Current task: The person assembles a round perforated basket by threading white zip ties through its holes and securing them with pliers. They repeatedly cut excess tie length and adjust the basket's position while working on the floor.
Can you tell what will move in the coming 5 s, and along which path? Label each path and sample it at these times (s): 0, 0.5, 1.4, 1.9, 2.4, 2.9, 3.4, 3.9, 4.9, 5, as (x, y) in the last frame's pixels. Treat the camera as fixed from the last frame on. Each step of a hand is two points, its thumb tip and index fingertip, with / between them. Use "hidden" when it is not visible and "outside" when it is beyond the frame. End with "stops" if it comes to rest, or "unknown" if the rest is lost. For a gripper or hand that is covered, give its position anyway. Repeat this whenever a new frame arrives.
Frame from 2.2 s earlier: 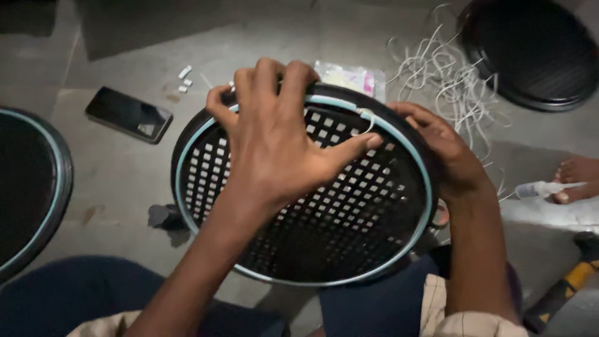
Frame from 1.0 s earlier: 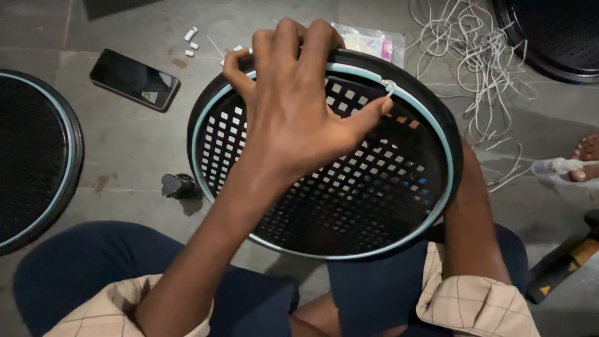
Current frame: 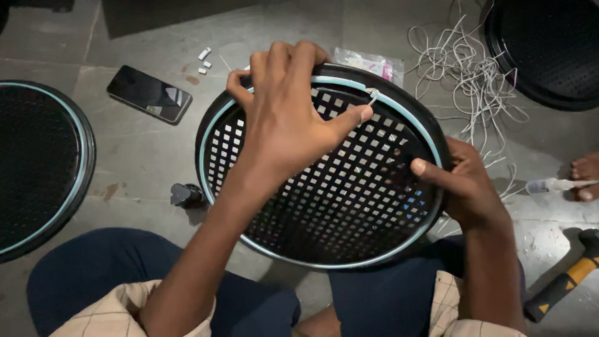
round black perforated basket: (323, 167) (376, 168) (285, 175) (309, 180) (309, 195) (310, 194) (309, 193) (315, 187) (315, 198) (316, 200)
left hand: (366, 116)/(323, 62) (367, 96)/(308, 42) (295, 107)/(291, 44) (272, 108)/(279, 90) (279, 119)/(272, 107) (289, 128)/(278, 111) (295, 180)/(278, 115) (301, 172)/(281, 111) (302, 181)/(292, 120) (302, 181)/(294, 121)
right hand: (417, 169)/(407, 147) (427, 187)/(422, 163) (457, 126)/(432, 114) (399, 139)/(401, 152) (380, 155)/(387, 151) (381, 159)/(388, 147) (378, 156)/(385, 144) (380, 151)/(387, 138) (386, 158)/(399, 156) (385, 160)/(398, 154)

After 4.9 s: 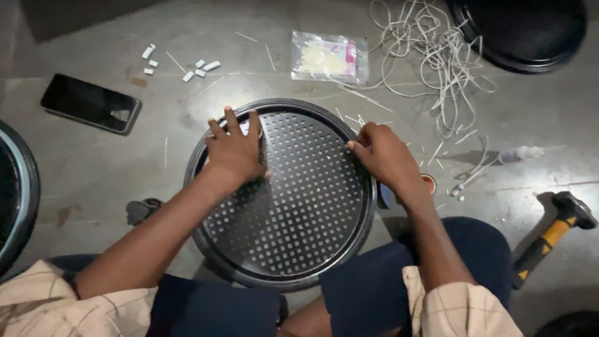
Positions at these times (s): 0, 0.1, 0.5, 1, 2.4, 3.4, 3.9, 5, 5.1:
black tape roll with orange core: (426, 184) (426, 184) (426, 184) (426, 184) (416, 164) (346, 162) (340, 162) (350, 152) (345, 154)
short white wire with connector: (474, 176) (474, 176) (474, 176) (478, 174) (350, 114) (363, 137) (351, 139) (333, 121) (324, 118)
left hand: (268, 176)/(251, 112) (268, 176)/(253, 113) (267, 178)/(252, 118) (267, 175)/(253, 120) (331, 141)/(334, 143) (342, 152)/(333, 142) (332, 151)/(322, 146) (310, 135)/(317, 138) (307, 137)/(312, 138)
right hand: (352, 147)/(366, 143) (351, 149)/(364, 141) (369, 149)/(376, 145) (455, 187)/(466, 198) (409, 170)/(415, 169) (348, 170)/(346, 163) (342, 172)/(342, 163) (354, 144)/(345, 143) (354, 144)/(345, 146)

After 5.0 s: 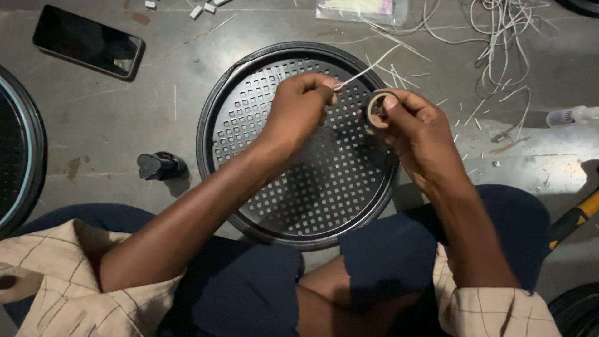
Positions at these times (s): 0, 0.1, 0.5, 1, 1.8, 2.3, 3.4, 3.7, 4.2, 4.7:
black tape roll with orange core: (380, 110) (374, 113) (362, 116) (362, 116) (362, 119) (367, 116) (371, 100) (369, 100) (373, 107) (379, 111)
short white wire with connector: (363, 71) (351, 67) (348, 71) (348, 78) (358, 96) (357, 80) (358, 59) (381, 61) (391, 63) (402, 65)
left hand: (333, 88)/(340, 93) (328, 91)/(334, 93) (343, 99)/(346, 120) (345, 104)/(344, 118) (346, 103)/(346, 112) (349, 96)/(343, 100) (343, 84)/(355, 77) (344, 90)/(357, 82) (358, 101)/(368, 88) (367, 105)/(375, 89)
right hand: (385, 100)/(373, 99) (385, 101)/(373, 103) (366, 118)/(361, 113) (360, 125)/(360, 119) (358, 130)/(359, 121) (364, 134)/(363, 115) (382, 112)/(371, 112) (381, 113)/(370, 112) (380, 110)/(372, 118) (382, 105)/(374, 114)

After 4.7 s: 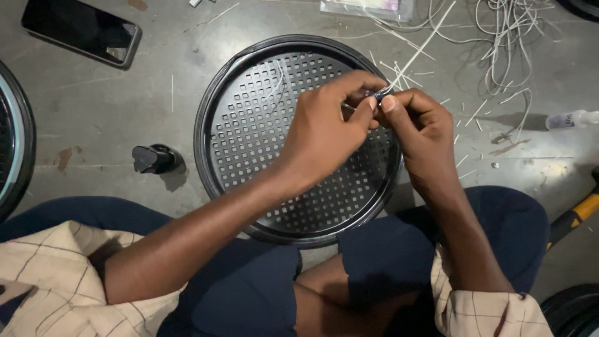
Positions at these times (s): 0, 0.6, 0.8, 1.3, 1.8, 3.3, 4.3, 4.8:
black tape roll with orange core: (384, 107) (387, 111) (390, 111) (380, 109) (383, 110) (381, 104) (380, 92) (369, 81)
short white wire with connector: (412, 59) (426, 61) (422, 59) (417, 59) (419, 62) (418, 62) (429, 62) (418, 66)
left hand: (374, 100)/(383, 84) (382, 104)/(389, 90) (378, 105)/(384, 88) (370, 94)/(370, 86) (380, 101)/(387, 89) (370, 96)/(373, 86) (379, 102)/(373, 97) (374, 103)/(379, 101)
right hand: (388, 101)/(379, 110) (393, 96)/(377, 112) (409, 91)/(378, 106) (384, 108)/(371, 112) (383, 105)/(376, 103) (385, 99)/(376, 104) (383, 106)/(386, 87) (379, 105)/(380, 85)

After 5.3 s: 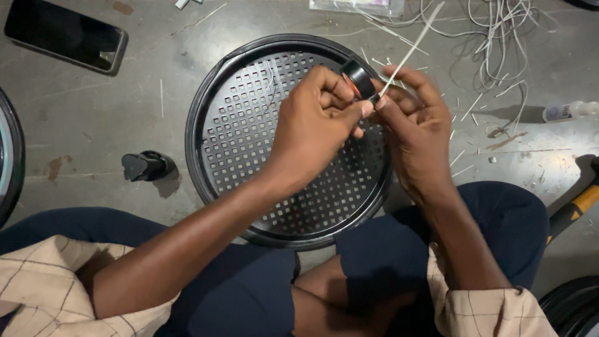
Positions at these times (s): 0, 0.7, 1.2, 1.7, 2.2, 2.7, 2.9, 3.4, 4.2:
black tape roll with orange core: (357, 81) (353, 91) (363, 86) (364, 103) (356, 109) (362, 113) (368, 110) (376, 113) (381, 118)
short white wire with connector: (405, 61) (376, 61) (372, 42) (376, 33) (368, 52) (360, 56) (366, 53) (359, 59) (365, 55)
left hand: (368, 103)/(352, 95) (345, 114)/(343, 116) (338, 82)/(345, 73) (339, 81)/(348, 79) (344, 82)/(347, 90) (348, 93)/(351, 99) (348, 96)/(346, 103) (352, 101)/(350, 108) (354, 100)/(351, 100)
right hand: (383, 98)/(391, 69) (371, 102)/(356, 99) (391, 101)/(369, 96) (368, 114)/(366, 105) (357, 124)/(365, 118) (366, 112)/(356, 111) (355, 116)/(365, 105) (358, 116)/(354, 103) (359, 106)/(365, 100)

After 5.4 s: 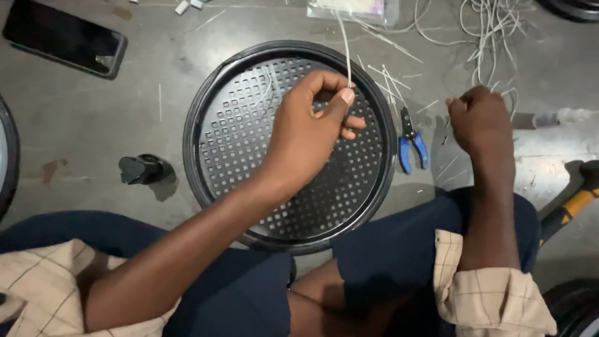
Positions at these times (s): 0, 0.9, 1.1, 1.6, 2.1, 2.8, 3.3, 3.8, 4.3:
short white wire with connector: (346, 51) (361, 51) (363, 53) (382, 65) (401, 71) (403, 78) (373, 109) (337, 121) (335, 121)
left hand: (349, 97)/(353, 93) (360, 104)/(359, 92) (361, 107)/(361, 96) (359, 111)/(364, 99) (362, 118)/(367, 116) (357, 115)/(356, 110) (343, 107)/(345, 95) (334, 110)/(333, 100) (237, 27)/(236, 21)
right hand: (453, 100)/(466, 97) (395, 88)/(380, 84) (379, 98)/(370, 94) (379, 104)/(375, 108) (378, 110)/(373, 102) (376, 109)/(365, 107) (376, 108)/(382, 88) (340, 129)/(345, 133) (341, 131)/(341, 123)

